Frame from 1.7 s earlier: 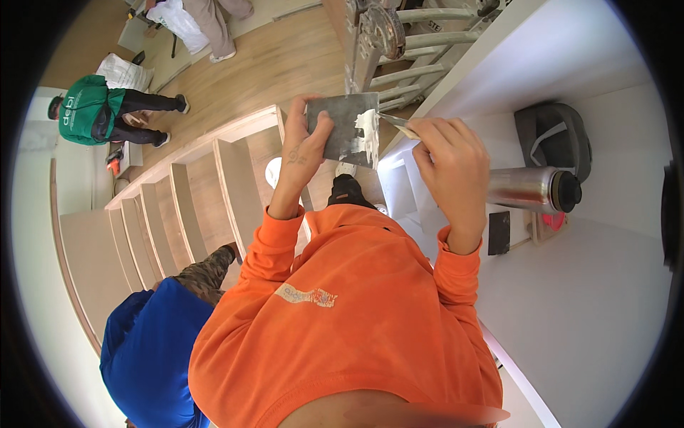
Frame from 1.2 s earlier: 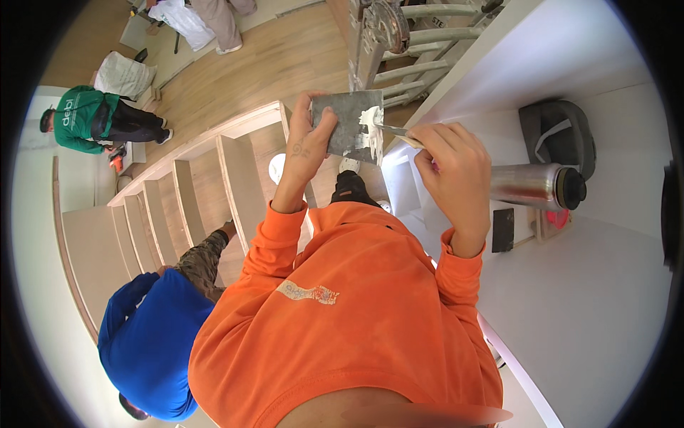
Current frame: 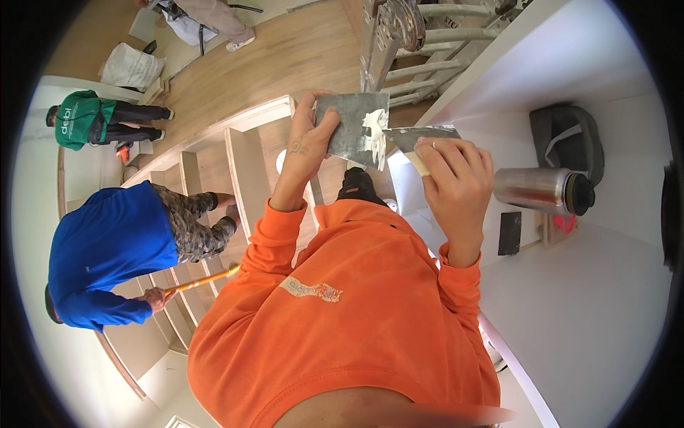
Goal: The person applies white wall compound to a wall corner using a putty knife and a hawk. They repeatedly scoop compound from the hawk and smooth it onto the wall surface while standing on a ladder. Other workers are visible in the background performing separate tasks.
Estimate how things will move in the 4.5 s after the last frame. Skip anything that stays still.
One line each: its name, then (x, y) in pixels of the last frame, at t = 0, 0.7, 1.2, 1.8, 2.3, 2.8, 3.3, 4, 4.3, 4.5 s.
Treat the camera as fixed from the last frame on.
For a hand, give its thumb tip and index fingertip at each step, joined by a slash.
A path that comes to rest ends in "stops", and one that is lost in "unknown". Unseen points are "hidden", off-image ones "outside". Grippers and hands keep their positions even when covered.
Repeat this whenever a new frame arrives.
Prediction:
wide metal scraper loaded with white compound: (354, 128) (351, 118) (347, 104) (369, 89) (379, 68) (375, 43) (359, 45) (357, 41) (342, 51) (344, 35)
putty knife with wooden grip: (423, 146) (418, 143) (433, 161) (441, 137) (438, 105) (426, 77) (450, 99) (436, 56) (523, 126) hidden
left hand: (336, 106)/(336, 96) (332, 103)/(332, 92) (323, 97)/(330, 91) (342, 68)/(355, 62) (354, 50)/(363, 45) (343, 26)/(356, 22) (332, 22)/(343, 19) (333, 19)/(338, 13) (313, 28)/(314, 19) (319, 25)/(323, 17)
right hand: (431, 157)/(425, 148) (431, 165)/(426, 148) (437, 172)/(443, 157) (436, 153)/(446, 145) (433, 122)/(445, 95) (430, 110)/(427, 72) (449, 128)/(451, 105) (425, 87)/(419, 65) (504, 135)/(522, 127) unknown

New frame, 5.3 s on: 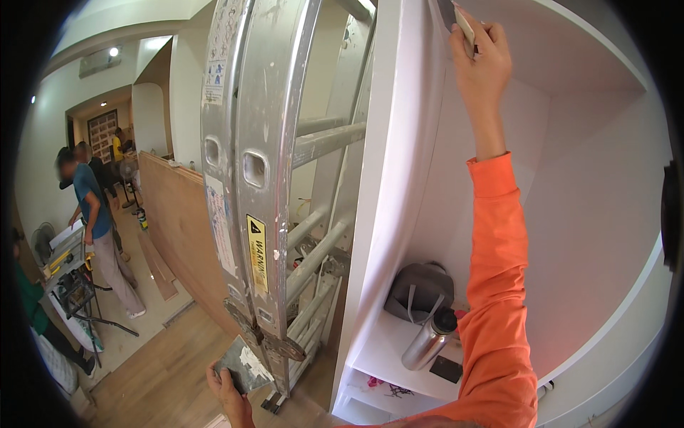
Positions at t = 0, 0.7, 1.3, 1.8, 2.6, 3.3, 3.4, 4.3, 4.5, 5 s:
putty knife with wooden grip: (455, 19) (451, 23) (436, 23) (468, 16) (467, 20) (471, 16) (470, 16) (485, 32) (489, 23) (472, 22)
right hand: (454, 27)/(456, 9) (447, 27)/(446, 8) (436, 31)/(434, 13) (472, 25)/(475, 14) (461, 17)/(464, 6) (469, 19)/(472, 9) (468, 17)/(471, 8) (491, 24)/(499, 23) (498, 3)/outside outside

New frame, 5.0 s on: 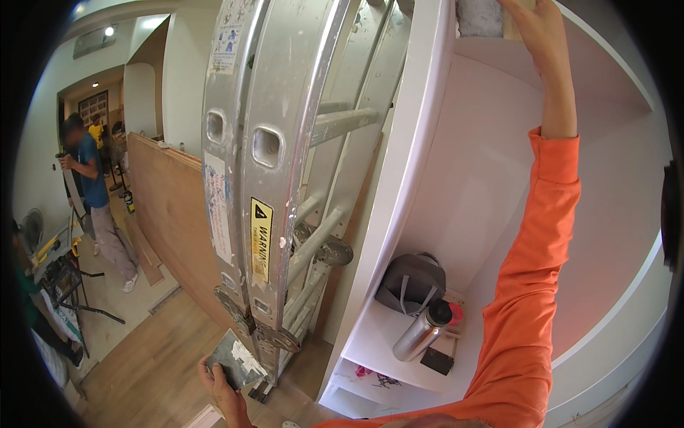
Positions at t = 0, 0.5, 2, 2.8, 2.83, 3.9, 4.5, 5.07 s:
wide metal scraper loaded with white compound: (234, 361) (232, 362) (242, 361) (246, 372) (250, 371) (258, 367) (229, 387) (231, 375)
putty knife with wooden grip: (493, 16) (490, 11) (331, 355) (306, 346) (305, 347) (354, 375) (458, 178) (493, 1)
left hand: (215, 363)/(210, 355) (213, 364)/(208, 354) (216, 363)/(216, 350) (223, 373)/(224, 357) (227, 372)/(229, 356) (235, 374)/(227, 363) (212, 396)/(204, 381) (212, 384)/(206, 372)
right hand: outside outside (353, 373)/(339, 380) (316, 364)/(307, 367) (316, 367)/(307, 371) (353, 376)/(345, 375) (451, 301)/(456, 301) (492, 7)/outside

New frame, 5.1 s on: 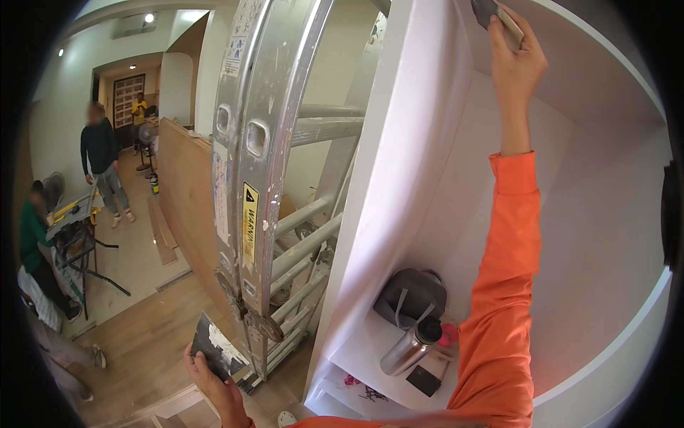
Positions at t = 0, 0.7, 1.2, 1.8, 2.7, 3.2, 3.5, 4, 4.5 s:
putty knife with wooden grip: (495, 16) (488, 18) (503, 24) (494, 20) (516, 25) (518, 19) (503, 15) (540, 20) (509, 32)
left hand: (198, 353)/(195, 341) (197, 350)/(194, 338) (200, 346)/(198, 334) (201, 344)/(199, 334) stops
right hand: (494, 22)/(496, 8) (486, 15)/(489, 2) (510, 4)/outside outside (523, 9)/outside (517, 8)/(524, 0) (505, 11)/(510, 2) (546, 20)/(556, 17) (513, 23)/(525, 20)

